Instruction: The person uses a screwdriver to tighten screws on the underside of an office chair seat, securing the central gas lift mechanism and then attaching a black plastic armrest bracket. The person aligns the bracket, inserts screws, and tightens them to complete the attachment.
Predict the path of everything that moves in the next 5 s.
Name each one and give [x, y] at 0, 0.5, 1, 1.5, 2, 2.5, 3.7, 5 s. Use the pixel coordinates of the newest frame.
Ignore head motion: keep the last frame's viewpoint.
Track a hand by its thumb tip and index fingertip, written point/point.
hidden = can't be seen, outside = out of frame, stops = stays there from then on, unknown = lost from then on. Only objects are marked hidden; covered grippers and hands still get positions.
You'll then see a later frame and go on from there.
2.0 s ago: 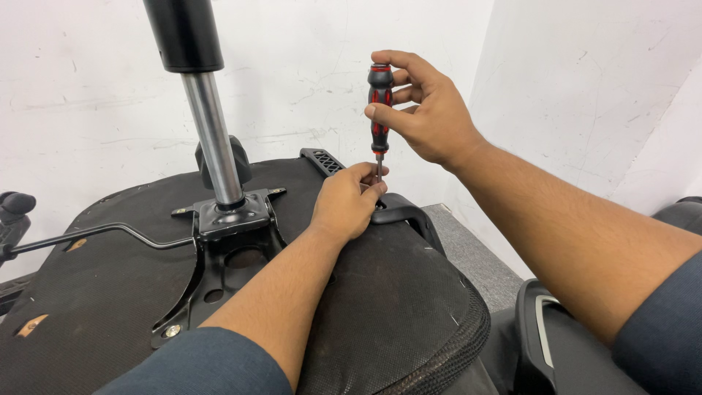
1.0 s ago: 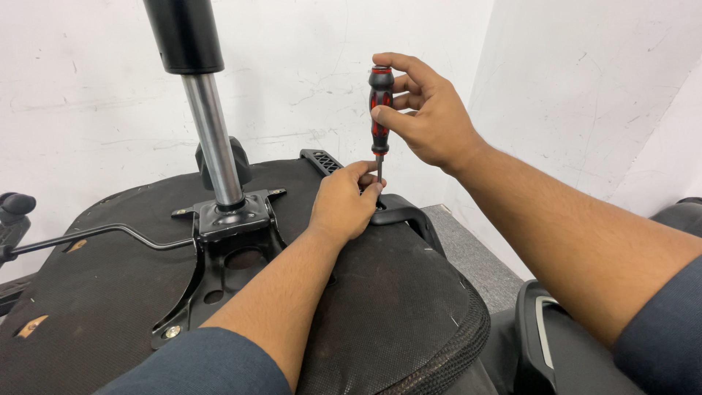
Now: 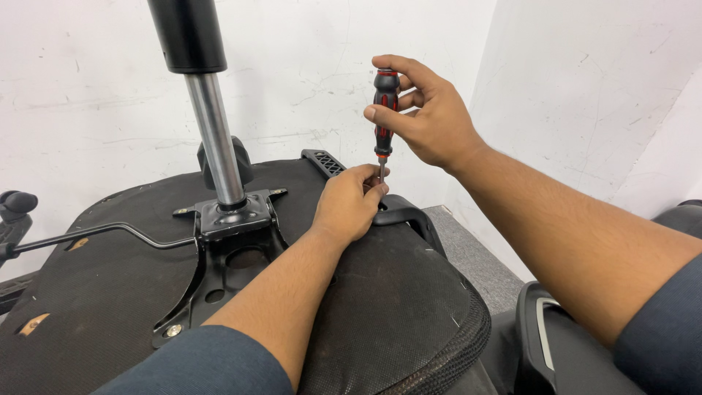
red and black screwdriver: [384, 127] [385, 125] [460, 130] [357, 164] [139, 212] outside [32, 228] [174, 194]
silver screw: hidden hidden hidden hidden hidden hidden outside [167, 240]
left hand: [384, 188]/[385, 177] [396, 206]/[374, 166] [391, 219]/[362, 196] [354, 205]/[339, 202] [23, 208]/[52, 203] outside outside [168, 256]/[148, 239]
right hand: [370, 115]/[374, 66] [379, 110]/[390, 57] [486, 95]/[479, 122] [388, 95]/[366, 139] [139, 130]/[147, 189] outside [44, 218]/[36, 204] [164, 222]/[172, 182]

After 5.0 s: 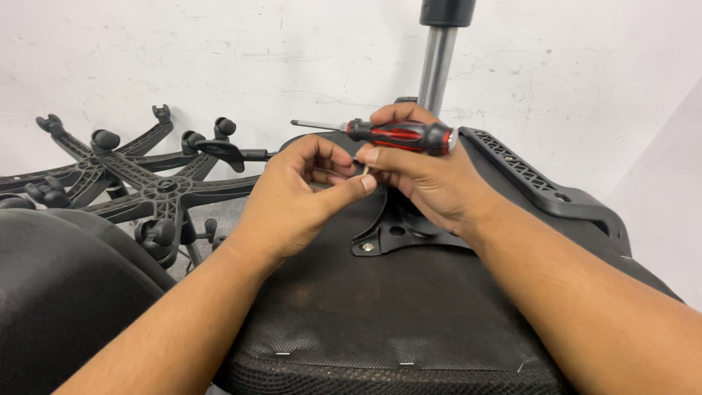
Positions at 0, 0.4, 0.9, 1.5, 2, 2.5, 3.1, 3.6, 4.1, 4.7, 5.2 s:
red and black screwdriver: [378, 133] [516, 104] [561, 116] [532, 94] [525, 93] [520, 103] [514, 77] [517, 72] [534, 90] [539, 130] [511, 136]
silver screw: [365, 170] [535, 147] [529, 131] [496, 122] [499, 122] [494, 129] [483, 100] [485, 97] [505, 119] [513, 155] [491, 158]
left hand: [368, 183]/[350, 167] [424, 131]/[381, 104] [427, 117]/[411, 146] [425, 109]/[409, 150] [431, 113]/[415, 157] outside/[408, 10] [447, 25]/[394, 29] [443, 30]/[403, 37] [479, 25]/outside [487, 161]/[465, 157] [490, 177]/[469, 171]
right hand: [370, 154]/[374, 124] [533, 127]/[541, 92] [543, 120]/[559, 95] [502, 108]/[515, 85] [501, 110]/[504, 90] [497, 118]/[500, 100] [490, 89]/[498, 70] [491, 86]/[499, 69] [509, 106]/[515, 87] [520, 148]/[523, 127] [494, 150]/[492, 130]

